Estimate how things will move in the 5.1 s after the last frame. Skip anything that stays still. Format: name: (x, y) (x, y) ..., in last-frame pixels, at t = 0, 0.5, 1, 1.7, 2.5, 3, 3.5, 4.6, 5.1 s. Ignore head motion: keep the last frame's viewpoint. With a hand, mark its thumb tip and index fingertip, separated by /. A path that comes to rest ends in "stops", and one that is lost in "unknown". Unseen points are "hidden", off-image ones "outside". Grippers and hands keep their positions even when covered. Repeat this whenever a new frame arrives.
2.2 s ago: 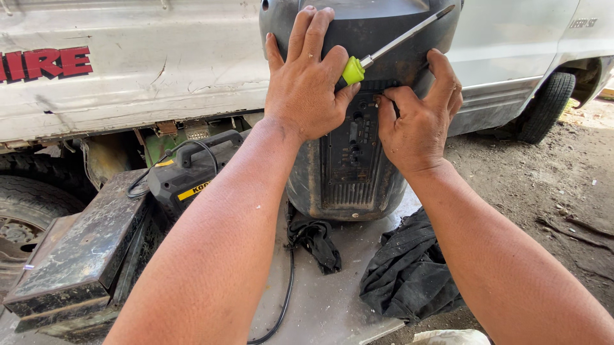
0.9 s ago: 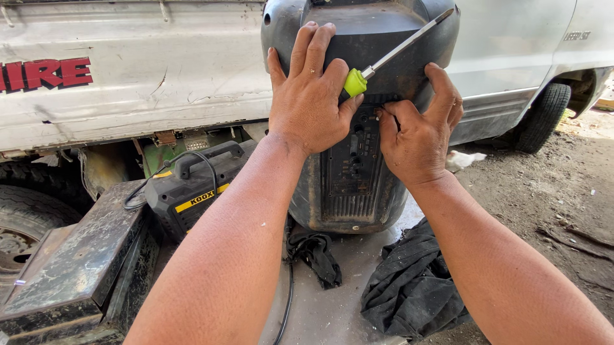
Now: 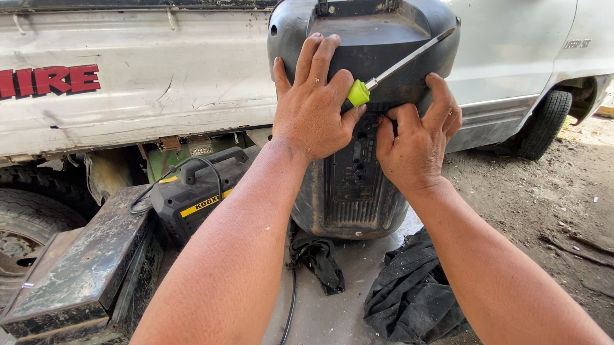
green and black screwdriver: (364, 90) (366, 87) (406, 103) (424, 194) (432, 186) (428, 184) (426, 182) (431, 170) (426, 164)
left hand: (358, 105)/(346, 89) (349, 107)/(342, 89) (375, 127)/(343, 87) (361, 128)/(362, 47) (355, 129)/(313, 65) (350, 131)/(305, 75) (349, 131)/(304, 74) (354, 130)/(306, 72) (396, 176)/(390, 162)
right hand: (385, 122)/(395, 121) (359, 90)/(369, 87) (395, 105)/(400, 89) (423, 195)/(425, 186) (430, 188)/(427, 179) (428, 186)/(423, 178) (426, 184)/(421, 179) (451, 171)/(421, 169) (444, 162)/(414, 163)

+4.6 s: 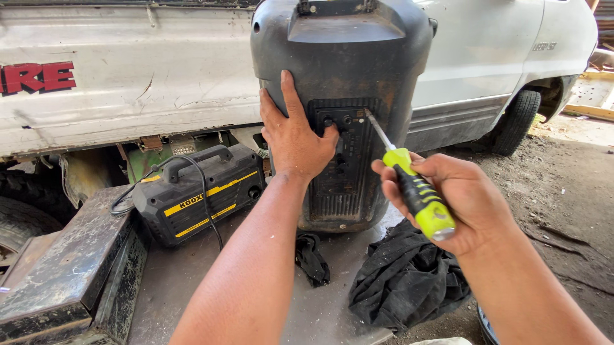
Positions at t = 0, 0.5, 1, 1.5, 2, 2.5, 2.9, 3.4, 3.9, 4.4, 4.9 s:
green and black screwdriver: (399, 163) (394, 157) (393, 144) (399, 160) (396, 160) (390, 164) (387, 168) (385, 163) (382, 167) (381, 168) (385, 159)
left hand: (329, 127)/(280, 71) (364, 168)/(358, 155) (411, 213)/(411, 173) (416, 222)/(436, 183) (431, 233)/(425, 180) (414, 233)/(412, 184) (405, 235)/(413, 189) (424, 221)/(389, 177) (419, 232)/(392, 188) (396, 235)/(398, 187) (412, 216)/(382, 168)
right hand: (416, 163)/(391, 163) (409, 155)/(384, 157) (407, 141)/(390, 143) (407, 150)/(380, 156) (400, 148)/(389, 159) (390, 152)/(377, 167) (394, 153)/(378, 167) (390, 149)/(374, 168) (388, 153)/(375, 173) (390, 152)/(377, 171) (393, 145)/(373, 159)

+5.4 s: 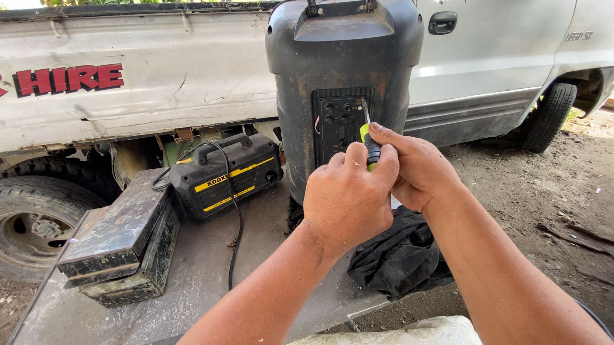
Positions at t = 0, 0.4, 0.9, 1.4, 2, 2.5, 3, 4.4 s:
left hand: (382, 187)/(386, 145) (399, 174)/(364, 145) (380, 185)/(378, 154) (383, 180)/(373, 149) (386, 170)/(370, 148) (392, 170)/(368, 151) (397, 178)/(373, 143) (405, 174)/(376, 141)

